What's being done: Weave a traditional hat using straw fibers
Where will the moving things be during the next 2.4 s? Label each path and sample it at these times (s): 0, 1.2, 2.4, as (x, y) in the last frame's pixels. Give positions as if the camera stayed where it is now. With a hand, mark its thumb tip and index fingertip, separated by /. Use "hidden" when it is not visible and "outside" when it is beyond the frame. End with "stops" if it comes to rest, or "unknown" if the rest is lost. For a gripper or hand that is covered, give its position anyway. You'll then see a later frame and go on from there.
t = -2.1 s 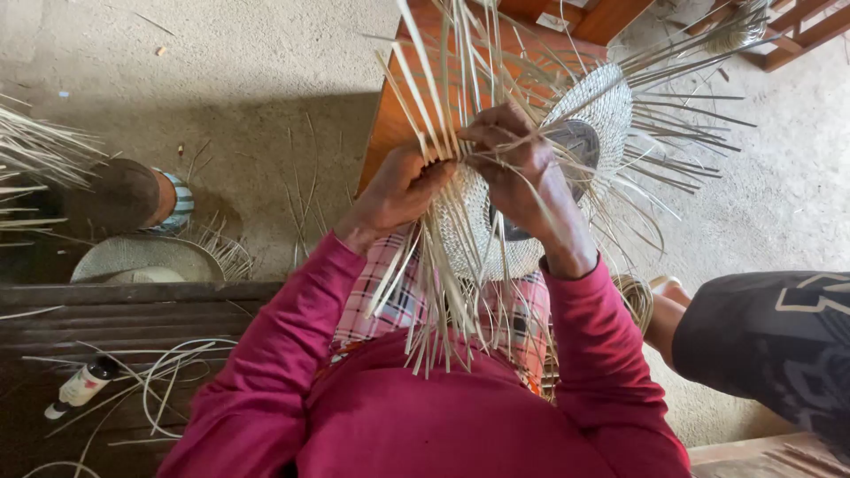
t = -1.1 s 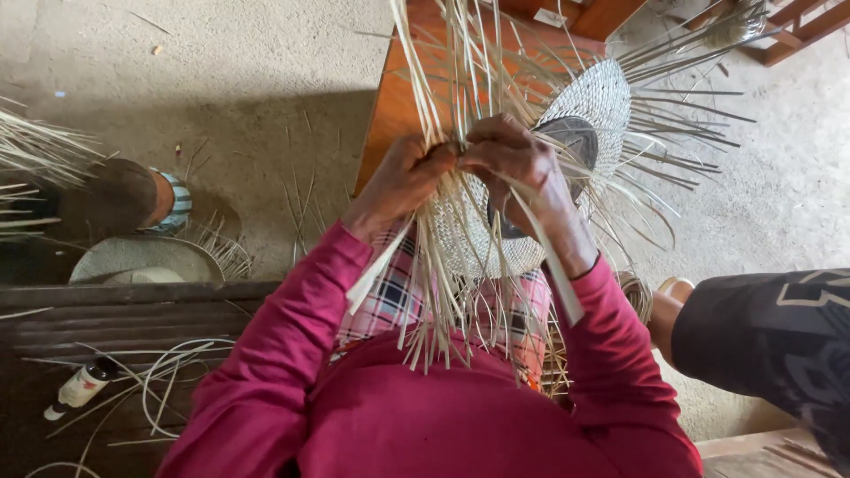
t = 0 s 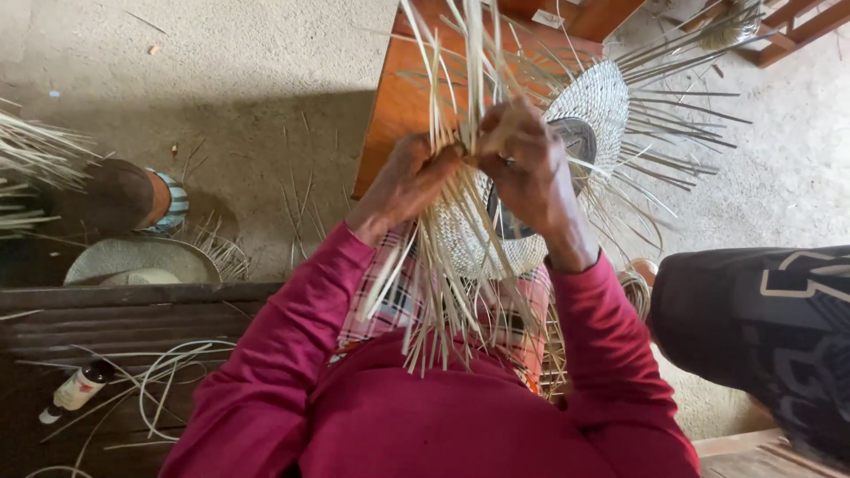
left hand: (462, 154)/(447, 178) (476, 156)/(460, 165) (452, 145)/(467, 136)
right hand: (469, 152)/(482, 160) (476, 168)/(478, 173) (507, 152)/(501, 167)

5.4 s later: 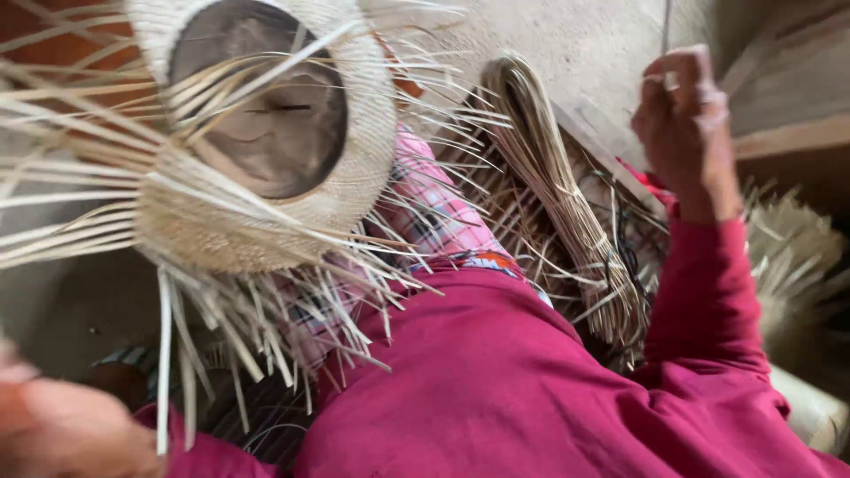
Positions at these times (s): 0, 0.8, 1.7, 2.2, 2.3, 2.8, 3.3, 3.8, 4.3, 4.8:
partly woven straw hat on dark mold: (259, 113) (240, 108) (250, 105) (257, 108) (264, 96) (252, 95) (243, 98) (250, 98) (240, 106) (243, 102)
long single straw strand: (667, 29) (122, 228) (127, 214) (141, 120) (135, 81) (128, 151) (115, 172) hidden hidden hidden
left hand: outside/(13, 364) (120, 287)/(134, 285) (151, 232)/(158, 245) (134, 229)/(147, 256) (142, 220)/(148, 251) (137, 236)/(150, 239) (121, 240)/(141, 249) (136, 241)/(153, 253) (95, 255)/(130, 281) (127, 227)/(147, 233)
right hand: (656, 81)/(652, 77) (117, 170)/(125, 168) (106, 205)/(135, 191) outside outside (154, 196)/(167, 174) (134, 207)/(147, 193) (98, 207)/(130, 212) (103, 235)/(116, 237) (110, 265)/(135, 244)

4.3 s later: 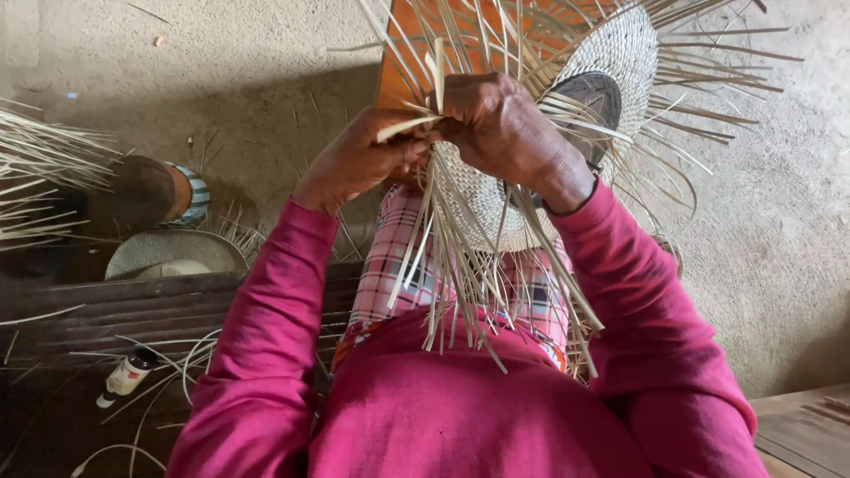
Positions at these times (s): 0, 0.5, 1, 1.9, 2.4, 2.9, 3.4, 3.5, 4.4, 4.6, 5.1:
left hand: (429, 136)/(417, 165) (440, 135)/(435, 147) (437, 140)/(431, 151) (457, 124)/(454, 138) (452, 114)/(440, 135) (463, 123)/(459, 119) (436, 116)/(430, 119) (457, 109)/(450, 118) (453, 124)/(440, 132) (452, 126)/(439, 130) (490, 116)/(464, 141)
right hand: (428, 128)/(437, 136) (434, 149)/(445, 149) (447, 127)/(459, 134) (453, 117)/(446, 123) (464, 121)/(462, 131) (467, 121)/(478, 132) (480, 188)/(474, 183) (481, 213)/(478, 204) (520, 275)/(518, 296) (486, 257)/(487, 271) (590, 307)/(588, 325)

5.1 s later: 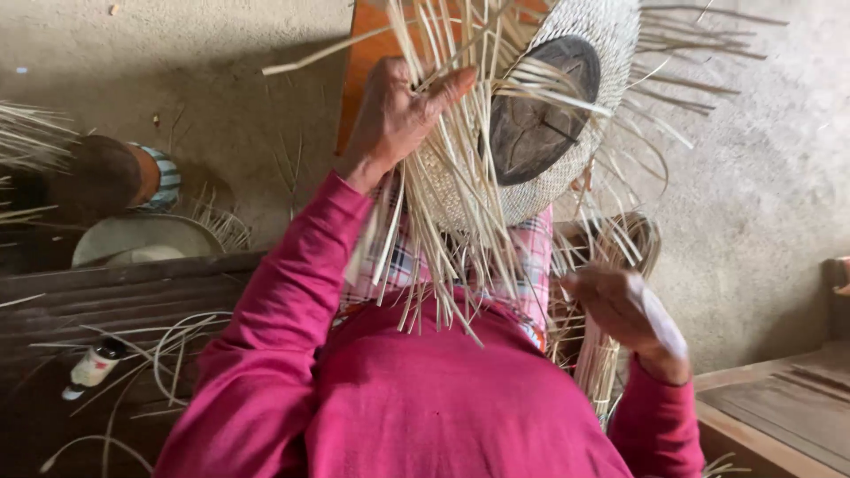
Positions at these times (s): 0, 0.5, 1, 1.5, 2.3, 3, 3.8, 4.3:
partly woven straw hat on dark mold: (534, 113) (532, 111) (533, 103) (532, 108) (536, 101) (532, 99) stops
left hand: (467, 83)/(441, 111) (474, 88)/(437, 86) (451, 139)/(437, 141) (450, 157)/(435, 143) (488, 108)/(456, 124) (481, 122)/(471, 112) (475, 134)/(458, 112) (483, 85)/(473, 16)
right hand: (572, 283)/(570, 301) (560, 101)/(544, 146) (567, 112)/(555, 144) (551, 129)/(538, 173) (484, 184)/(477, 183) (529, 125)/(502, 140) (489, 115)/(476, 106) (473, 162)/(455, 177)

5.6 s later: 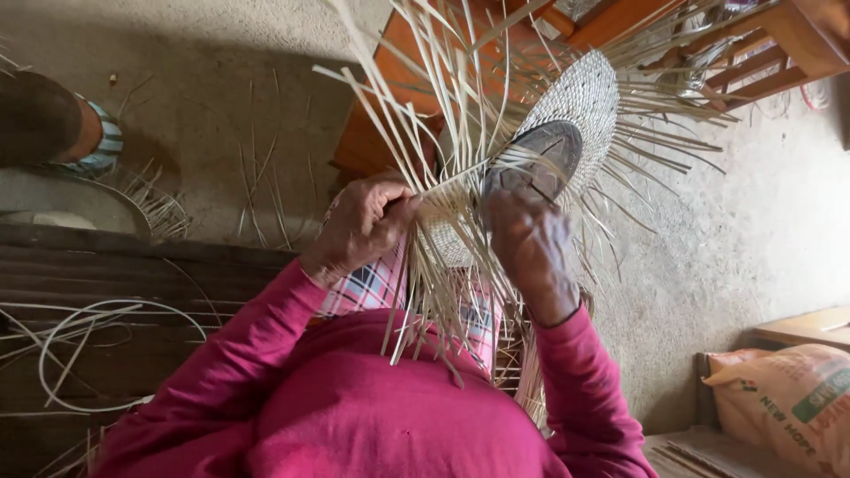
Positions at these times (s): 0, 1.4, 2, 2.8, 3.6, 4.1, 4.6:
long single straw strand: hidden (673, 213) (657, 217) (652, 212) stops
left hand: (417, 205)/(413, 209) (401, 193)/(406, 206) (414, 192)/(412, 197) (419, 181)/(425, 181) (423, 182)/(421, 181) (432, 182)/(435, 178) (437, 172)/(440, 170)
right hand: (490, 205)/(492, 217) (413, 196)/(412, 195) (409, 190)/(413, 192) (423, 193)/(434, 198) (424, 165)/(434, 171) (443, 171)/(444, 178) (423, 161)/(438, 165)

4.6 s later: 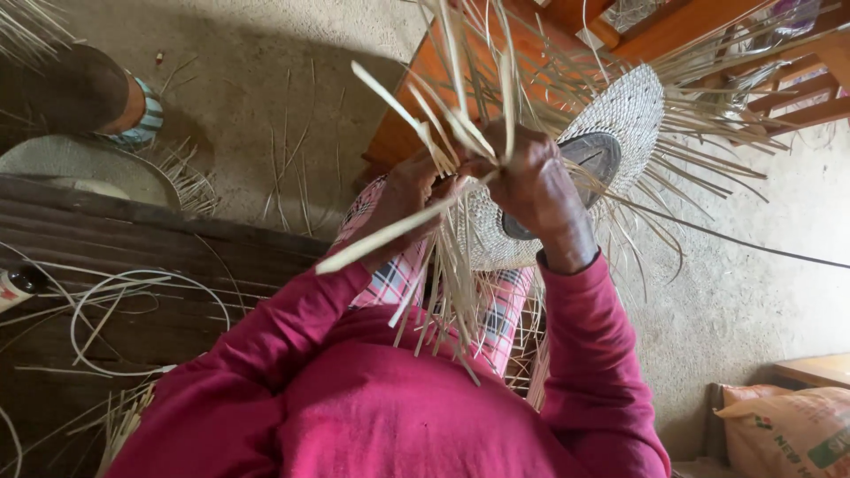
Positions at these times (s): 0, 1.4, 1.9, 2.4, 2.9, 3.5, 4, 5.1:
long single straw strand: (697, 228) (705, 225) (703, 206) (708, 193) (684, 245) (718, 185) (721, 178) (726, 219)
left hand: (471, 171)/(473, 170) (471, 177)/(473, 177) (484, 165)/(494, 158) (479, 162)/(475, 172) (500, 164)/(481, 173) (492, 169)/(468, 164) (497, 161)/(478, 179) (506, 157)/(503, 153)
right hand: (462, 159)/(476, 164) (481, 157)/(493, 164) (477, 146)/(492, 139) (485, 153)/(505, 139) (502, 165)/(499, 171) (521, 148)/(522, 158) (504, 176)/(511, 175) (508, 129)/(527, 152)

